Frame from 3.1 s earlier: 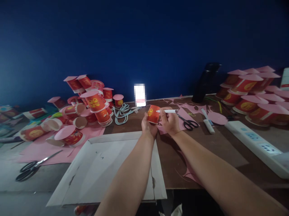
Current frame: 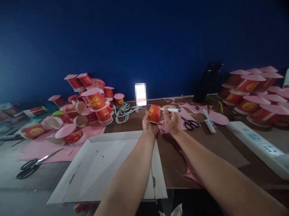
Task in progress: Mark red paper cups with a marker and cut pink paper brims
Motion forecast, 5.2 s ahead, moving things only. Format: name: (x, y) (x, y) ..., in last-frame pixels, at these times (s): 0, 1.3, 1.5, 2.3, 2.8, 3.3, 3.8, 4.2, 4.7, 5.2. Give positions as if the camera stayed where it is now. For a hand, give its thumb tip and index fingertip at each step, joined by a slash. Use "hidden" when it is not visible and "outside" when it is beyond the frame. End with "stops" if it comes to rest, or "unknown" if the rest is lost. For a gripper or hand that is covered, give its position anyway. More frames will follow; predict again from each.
red paper cup with gold print: (154, 113) (158, 107) (158, 107) (157, 101) (152, 102) (152, 101) (152, 102) (153, 103) stops
white marker pen: (171, 110) (172, 112) (171, 108) (170, 102) (165, 106) (162, 109) (163, 108) (164, 105) (167, 104) (164, 106)
left hand: (147, 110)/(153, 108) (154, 104)/(157, 106) (153, 105)/(156, 104) (162, 105)/(160, 102) (153, 106)/(153, 104) (153, 105)/(154, 104) stops
right hand: (164, 109)/(163, 108) (169, 107)/(168, 104) (167, 103)/(168, 100) (167, 99)/(170, 94) (162, 104)/(161, 99) (157, 106)/(157, 105) (158, 105)/(158, 103) (160, 103)/(161, 100) (161, 102)/(160, 100) (158, 103)/(158, 102)

